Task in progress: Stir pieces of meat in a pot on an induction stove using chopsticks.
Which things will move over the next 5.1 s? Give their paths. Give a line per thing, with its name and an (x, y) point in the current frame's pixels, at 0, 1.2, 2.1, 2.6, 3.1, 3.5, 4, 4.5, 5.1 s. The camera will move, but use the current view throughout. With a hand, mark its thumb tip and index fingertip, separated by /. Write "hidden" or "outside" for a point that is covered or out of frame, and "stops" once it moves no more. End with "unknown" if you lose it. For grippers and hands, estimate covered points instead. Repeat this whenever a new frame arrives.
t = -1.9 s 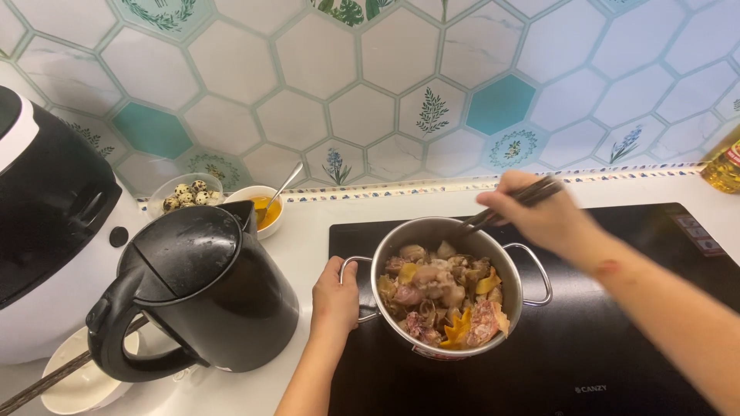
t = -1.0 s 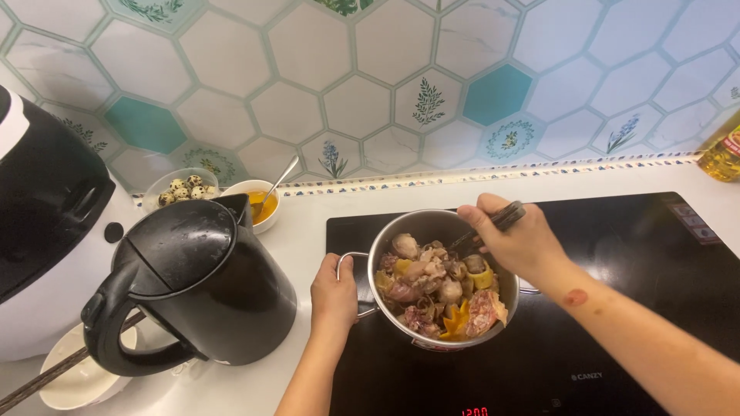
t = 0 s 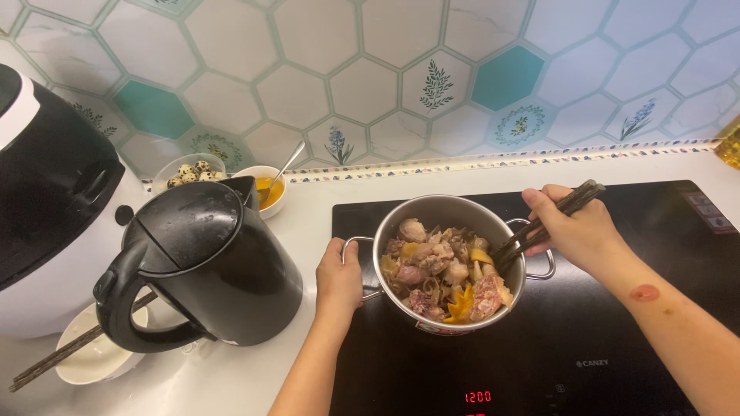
pair of dark wooden chopsticks: (543, 225) (531, 216) (565, 174) (504, 274) (533, 223) (504, 295) (531, 251) (471, 331) (517, 268)
right hand: (528, 194)/(531, 223) (507, 191)/(517, 218) (554, 142)/(558, 167) (487, 291)/(497, 280) (519, 244)/(532, 231) (483, 312)/(515, 294) (505, 275)/(528, 260) (449, 337)/(464, 328) (486, 279)/(514, 274)

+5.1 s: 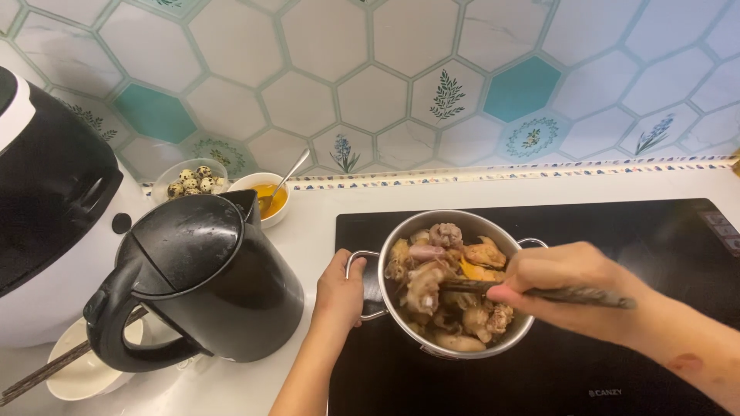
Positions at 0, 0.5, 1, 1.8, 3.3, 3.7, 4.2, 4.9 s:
pair of dark wooden chopsticks: (532, 292) (496, 361) (533, 364) (535, 224) (556, 213) (470, 198) (521, 213) (515, 215)
left hand: (363, 259)/(360, 263) (363, 257)/(361, 268) (361, 258)/(361, 266) (359, 258)/(357, 264) (356, 255)/(354, 272) (349, 262)/(352, 279) (350, 254)/(353, 270) (356, 254)/(359, 270)
right hand: (498, 302)/(528, 298) (473, 377)/(506, 361) (504, 373)/(526, 363) (515, 225)/(520, 225) (531, 195)/(540, 209) (455, 174)/(461, 199) (492, 195)/(505, 222) (504, 188)/(504, 214)

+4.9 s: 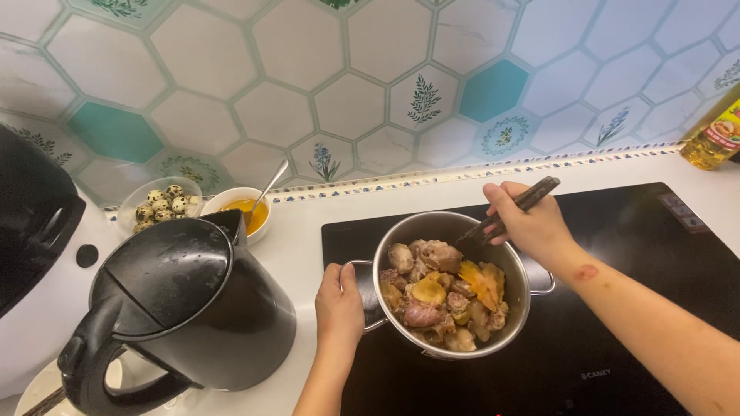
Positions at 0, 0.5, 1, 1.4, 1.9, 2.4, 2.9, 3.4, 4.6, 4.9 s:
pair of dark wooden chopsticks: (504, 213) (535, 218) (530, 222) (524, 242) (467, 264) (451, 344) (505, 238) (444, 226) (500, 242) (545, 198)
right hand: (492, 186)/(493, 212) (508, 191)/(525, 218) (516, 191)/(517, 218) (502, 239)/(507, 242) (442, 265)/(464, 265) (426, 363)/(413, 329) (480, 245)/(496, 240) (430, 211)/(450, 226) (474, 233)/(496, 247) (527, 177)/(533, 199)

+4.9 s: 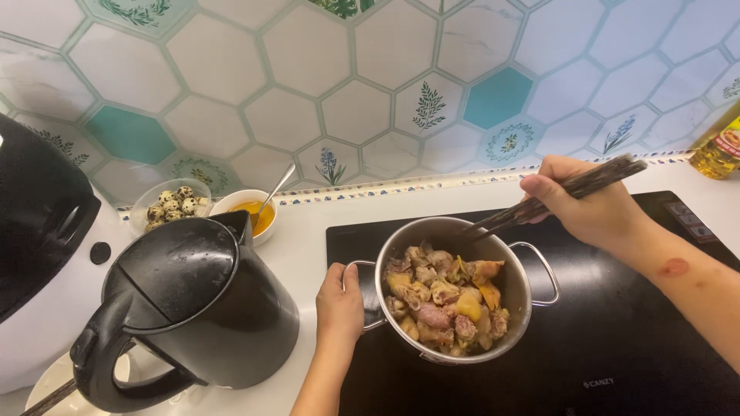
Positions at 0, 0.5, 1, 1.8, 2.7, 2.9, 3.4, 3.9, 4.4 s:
pair of dark wooden chopsticks: (546, 201) (489, 225) (531, 223) (532, 244) (576, 230) (516, 332) (533, 318) (511, 350) (543, 369)
right hand: (527, 180)/(534, 202) (472, 203)/(475, 223) (503, 205)/(522, 230) (506, 211)/(523, 246) (553, 222)/(564, 221) (490, 371)/(502, 355) (499, 331)/(535, 318) (484, 387)/(497, 372) (507, 377)/(520, 360)

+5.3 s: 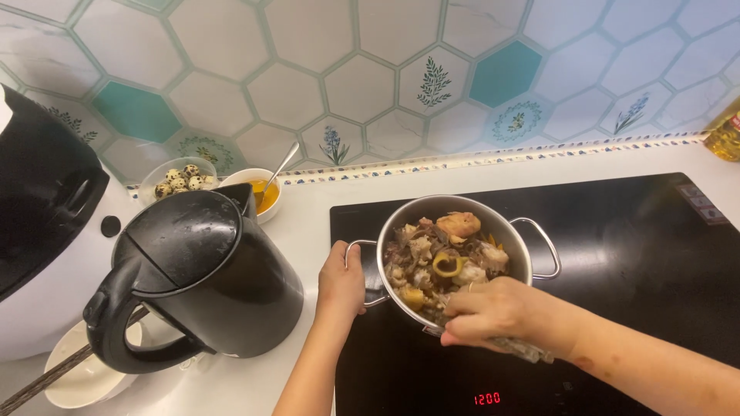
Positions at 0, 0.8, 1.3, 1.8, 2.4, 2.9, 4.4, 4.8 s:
pair of dark wooden chopsticks: (486, 337) (521, 293) (509, 286) (480, 213) (528, 182) (533, 198) (502, 224) (534, 190)
right hand: (446, 352)/(468, 338) (488, 317)/(497, 309) (470, 299)/(488, 290) (453, 212)/(459, 219) (494, 182)/(495, 190) (499, 199)/(502, 207) (481, 196)/(483, 216) (504, 163)/(508, 191)

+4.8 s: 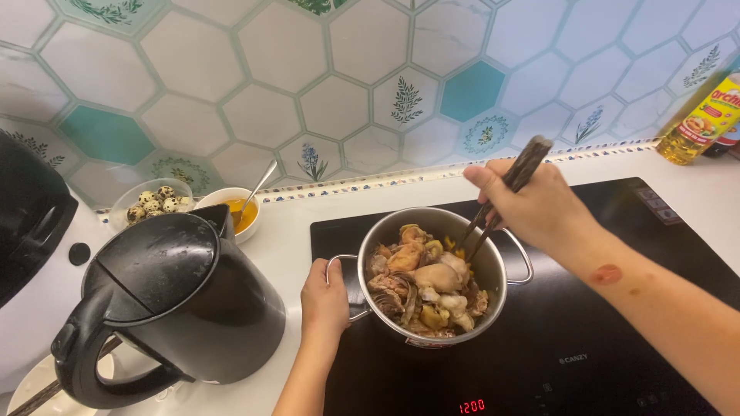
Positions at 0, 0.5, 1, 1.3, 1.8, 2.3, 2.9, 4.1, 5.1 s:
pair of dark wooden chopsticks: (501, 199) (482, 212) (480, 246) (519, 200) (530, 193) (496, 272) (446, 323) (485, 283) (443, 212)
right hand: (471, 175)/(477, 201) (458, 191)/(466, 219) (450, 219)/(470, 247) (488, 175)/(504, 201) (495, 183)/(514, 196) (470, 291)/(482, 277) (419, 343)/(446, 325) (453, 298)/(461, 287) (412, 217)/(432, 222)

